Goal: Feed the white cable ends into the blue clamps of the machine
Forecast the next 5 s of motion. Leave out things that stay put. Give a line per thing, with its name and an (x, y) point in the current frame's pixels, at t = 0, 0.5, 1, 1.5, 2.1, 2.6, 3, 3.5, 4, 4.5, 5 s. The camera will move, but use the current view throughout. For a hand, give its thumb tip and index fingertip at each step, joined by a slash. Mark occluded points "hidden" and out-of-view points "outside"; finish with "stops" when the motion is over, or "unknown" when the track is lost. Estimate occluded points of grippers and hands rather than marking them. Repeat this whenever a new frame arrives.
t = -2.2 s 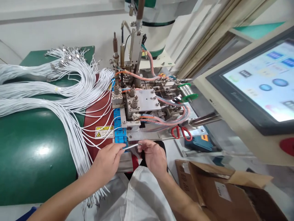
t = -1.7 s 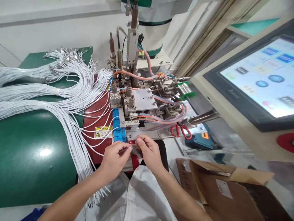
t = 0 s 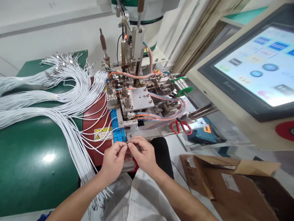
white cable: (124, 144) (124, 145) (126, 152) (125, 145) (125, 146) (124, 144) (124, 144) (124, 146) (124, 145) (125, 145) (121, 141)
left hand: (126, 147)/(128, 149) (126, 147)/(128, 150) (127, 153)/(128, 160) (124, 147)/(126, 150) (125, 149)/(127, 152) (123, 145)/(125, 149) (124, 146)/(126, 149) (125, 148)/(128, 150) (125, 147)/(126, 138) (125, 147)/(126, 138) (115, 142)/(120, 142)
right hand: (131, 144)/(128, 146) (130, 144)/(128, 147) (132, 150)/(131, 153) (131, 144)/(129, 146) (130, 145)/(129, 147) (129, 143)/(129, 148) (130, 143)/(128, 144) (129, 144)/(129, 147) (129, 143)/(129, 147) (131, 143)/(130, 147) (130, 139)/(130, 142)

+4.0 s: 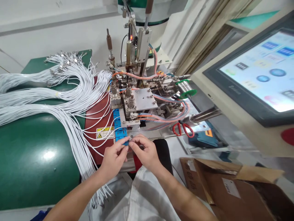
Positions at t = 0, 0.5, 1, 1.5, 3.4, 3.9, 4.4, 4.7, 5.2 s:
white cable: (126, 144) (127, 145) (123, 140) (122, 140) hidden (117, 129) stops
white cable: hidden hidden hidden hidden hidden (135, 148) (129, 148) stops
left hand: (126, 147)/(128, 138) (127, 147)/(128, 137) (117, 142)/(122, 142) (116, 141)/(122, 142) unknown
right hand: (131, 142)/(131, 146) (133, 143)/(132, 147) (132, 139)/(131, 142) (129, 135)/(131, 141) unknown

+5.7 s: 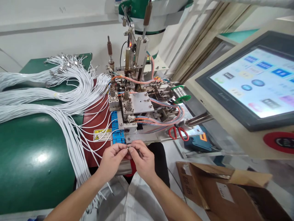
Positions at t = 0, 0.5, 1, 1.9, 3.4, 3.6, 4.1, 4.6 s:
white cable: (126, 147) (125, 148) (123, 149) (123, 147) (119, 142) (119, 142) (116, 138) (114, 131)
left hand: (128, 149)/(129, 150) (127, 149)/(128, 154) (124, 151)/(125, 154) (124, 150)/(126, 143) (114, 143)/(118, 144) (114, 143)/(118, 144) (111, 148)/(117, 143) (109, 171)/(107, 176)
right hand: (131, 148)/(128, 149) (131, 147)/(128, 150) (132, 148)/(128, 152) (129, 147)/(128, 148) (128, 139)/(128, 144) (126, 138)/(128, 144) (134, 135)/(133, 142) (142, 137)/(139, 146)

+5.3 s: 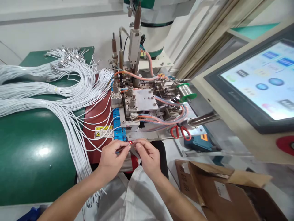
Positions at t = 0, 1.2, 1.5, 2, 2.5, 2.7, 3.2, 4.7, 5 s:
white cable: (127, 145) (127, 144) (126, 143) (128, 144) (127, 143) (125, 146) (127, 144) (121, 140) (119, 138)
left hand: (128, 146)/(130, 147) (127, 146)/(130, 150) (126, 145)/(127, 146) (127, 147)/(131, 142) (126, 146)/(127, 145) (125, 148)/(129, 147) (125, 146)/(129, 139) (113, 140)/(118, 141) (113, 142)/(117, 139)
right hand: (138, 144)/(133, 144) (133, 143)/(132, 148) (131, 146)/(129, 149) (131, 144)/(132, 148) (133, 143)/(131, 146) (130, 145)/(128, 146) (132, 143)/(132, 147) (130, 135)/(130, 142) (134, 133)/(132, 139)

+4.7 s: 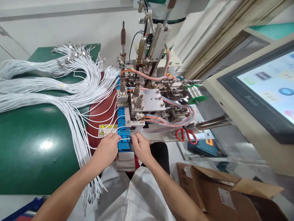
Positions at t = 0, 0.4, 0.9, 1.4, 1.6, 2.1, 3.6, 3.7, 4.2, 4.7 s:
white cable: (124, 139) (122, 137) (120, 127) stops
white cable: hidden hidden hidden (110, 164) (114, 167) (101, 162) (127, 144) (127, 144) (125, 150) (125, 150)
left hand: (116, 139)/(122, 140) (117, 141)/(121, 138) (78, 141)/(66, 131) unknown
right hand: (134, 135)/(134, 142) (138, 133)/(136, 139) (111, 181)/(106, 177) (112, 171)/(108, 175) (119, 170)/(114, 170) (132, 167)/(128, 167) (132, 149)/(132, 148) (133, 150)/(131, 148) (132, 153)/(129, 147) (131, 149)/(128, 153)

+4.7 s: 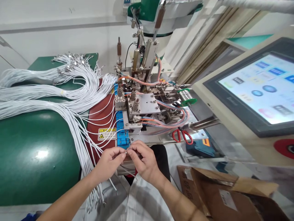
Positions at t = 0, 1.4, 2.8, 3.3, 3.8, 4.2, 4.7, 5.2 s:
white cable: (124, 152) (124, 151) (125, 149) (126, 154) (124, 147) (126, 148) (126, 148) (124, 141)
left hand: (126, 154)/(128, 159) (124, 154)/(126, 157) (125, 150)/(127, 152) (126, 154)/(128, 161) (125, 149)/(127, 150) (126, 151)/(128, 145) (125, 149)/(124, 143) (119, 141)/(122, 143)
right hand: (130, 150)/(128, 155) (130, 150)/(128, 154) (129, 148)/(129, 152) (132, 153)/(130, 156) (130, 148)/(128, 152) (132, 147)/(130, 149) (133, 146)/(132, 148) (133, 141)/(132, 145)

